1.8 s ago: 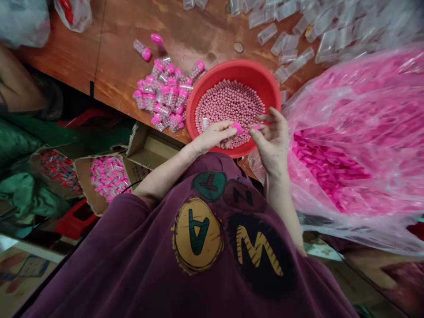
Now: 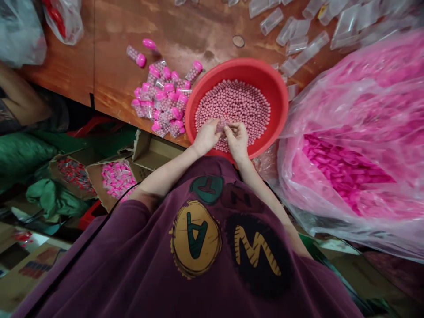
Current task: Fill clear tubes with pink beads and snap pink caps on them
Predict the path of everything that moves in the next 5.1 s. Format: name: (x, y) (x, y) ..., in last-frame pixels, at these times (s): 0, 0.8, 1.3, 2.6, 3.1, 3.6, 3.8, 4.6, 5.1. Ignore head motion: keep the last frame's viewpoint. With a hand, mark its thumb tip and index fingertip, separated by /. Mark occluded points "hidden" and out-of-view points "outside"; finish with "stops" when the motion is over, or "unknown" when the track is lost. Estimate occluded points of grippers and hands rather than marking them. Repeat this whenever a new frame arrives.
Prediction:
clear plastic tube: (222, 127) (250, 131) (244, 129) (240, 134) (238, 134) (234, 136) (232, 136) (234, 139) (233, 142)
pink cap: hidden hidden hidden (250, 118) (253, 122) (253, 124) (249, 122) (246, 132) (243, 133)
left hand: (217, 132)/(223, 122) (242, 133)/(252, 127) (243, 130)/(250, 126) (241, 126)/(247, 124) (241, 127)/(246, 123) (236, 127)/(244, 122) (237, 127)/(242, 125) (245, 132)/(247, 128) (243, 136)/(246, 131)
right hand: (221, 123)/(227, 125) (302, 152)/(303, 150) unknown

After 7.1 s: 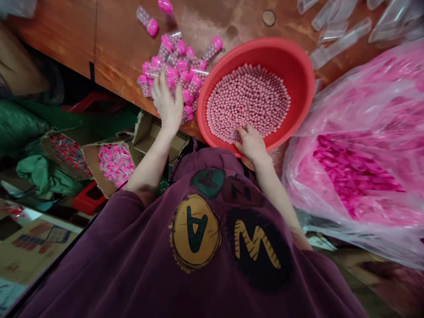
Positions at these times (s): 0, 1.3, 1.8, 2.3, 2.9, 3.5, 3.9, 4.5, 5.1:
clear plastic tube: (237, 135) (259, 121) (256, 125) (252, 139) (247, 136) (285, 131) (280, 126) (278, 128) (270, 129)
pink cap: hidden hidden hidden hidden (321, 131) (317, 125) (298, 121) (294, 124) (281, 125)
left hand: (182, 81)/(171, 70) (258, 132)/(268, 120) (259, 123)/(261, 121) (266, 133)/(257, 136) (253, 134)/(254, 135) (281, 141)/(298, 122) (283, 126)/(290, 116) (280, 125)/(288, 117) (278, 126)/(284, 122)
right hand: (235, 140)/(234, 132) (301, 145)/(294, 136) (270, 123)/(260, 115) (255, 138)/(253, 138) (319, 136)/(319, 128) (317, 127)/(314, 119) (302, 129)/(301, 114) (298, 128)/(294, 120) (283, 133)/(275, 126)

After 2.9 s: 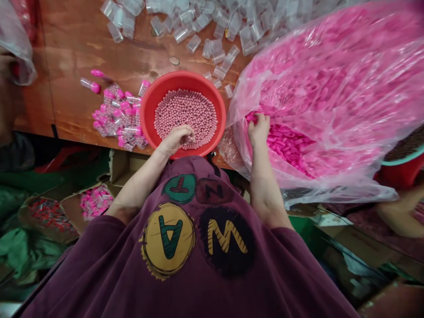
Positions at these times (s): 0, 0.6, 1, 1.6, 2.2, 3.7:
clear plastic tube: (187, 138) (207, 124) (200, 122) (201, 124) (194, 126) (190, 139)
pink cap: (251, 117) (228, 114) (201, 114) (202, 117) (196, 121) (192, 133)
left hand: (191, 134)/(192, 135) (206, 132)/(214, 115) (200, 121)/(203, 113) (199, 121)/(203, 114) (197, 122)/(200, 118) (193, 132)/(191, 135)
right hand: (251, 122)/(249, 116) (225, 114)/(227, 110) (203, 118)/(204, 109) (202, 118)/(203, 115) (195, 125)/(194, 123) (187, 144)/(190, 136)

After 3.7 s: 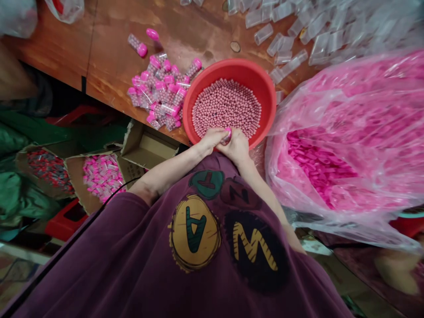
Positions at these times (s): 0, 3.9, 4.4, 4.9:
bunch of clear plastic tubes: hidden (249, 107) (221, 124) (218, 129)
left hand: (231, 130)/(230, 133) (253, 107)/(250, 93) (207, 125)/(215, 116) (217, 108)/(222, 104)
right hand: (218, 141)/(224, 133) (244, 120)/(256, 97) (219, 141)/(216, 142) (227, 111)/(224, 98)

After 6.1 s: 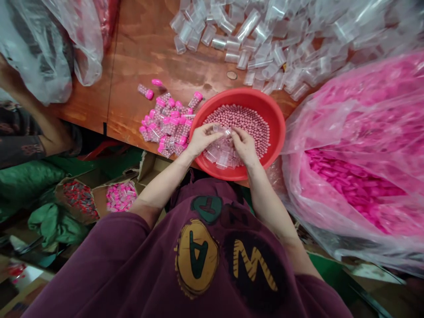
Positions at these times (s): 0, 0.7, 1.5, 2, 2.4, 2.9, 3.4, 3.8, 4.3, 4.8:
clear plastic tube: (224, 133) (244, 122) (236, 127) (238, 134) (238, 121) (237, 128) (232, 124) (239, 130) (246, 142) (243, 140)
pink cap: hidden hidden hidden hidden hidden hidden hidden hidden (288, 139) (260, 131)
left hand: (225, 134)/(221, 126) (240, 128)/(247, 128) (240, 131)/(237, 120) (231, 135)/(233, 135) (236, 126)/(241, 129) (237, 134)/(242, 123) (230, 131)/(238, 120) (238, 136)/(247, 126) (245, 135)/(255, 134) (240, 130)/(250, 131)
right hand: (230, 129)/(228, 126) (248, 143)/(245, 136) (247, 140)/(247, 133) unknown

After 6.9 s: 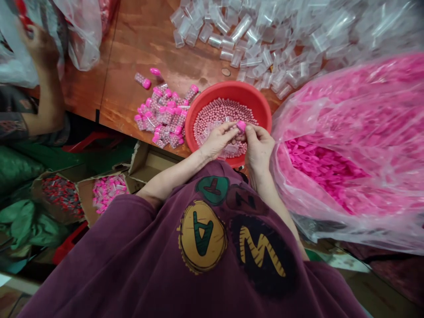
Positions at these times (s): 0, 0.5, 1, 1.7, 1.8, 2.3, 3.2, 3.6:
clear plastic tube: (236, 133) (235, 133) (235, 132) (225, 137) (223, 138) (220, 140) (163, 117) hidden
pink cap: (241, 126) (240, 127) (240, 128) (228, 131) (226, 132) (223, 134) (165, 109) hidden
left hand: (242, 127)/(241, 124) (241, 127)/(241, 125) (245, 126)/(241, 123) (232, 130)/(229, 130) (228, 130)/(227, 130) (226, 134)/(223, 131) (177, 108)/(173, 106) (225, 124)/(230, 126)
right hand: (247, 123)/(241, 125) (245, 130)/(238, 127) (252, 131)/(261, 116) (214, 141)/(223, 128) (213, 141)/(221, 129) (214, 143)/(218, 133) (229, 130)/(232, 126) (228, 132)/(228, 123)

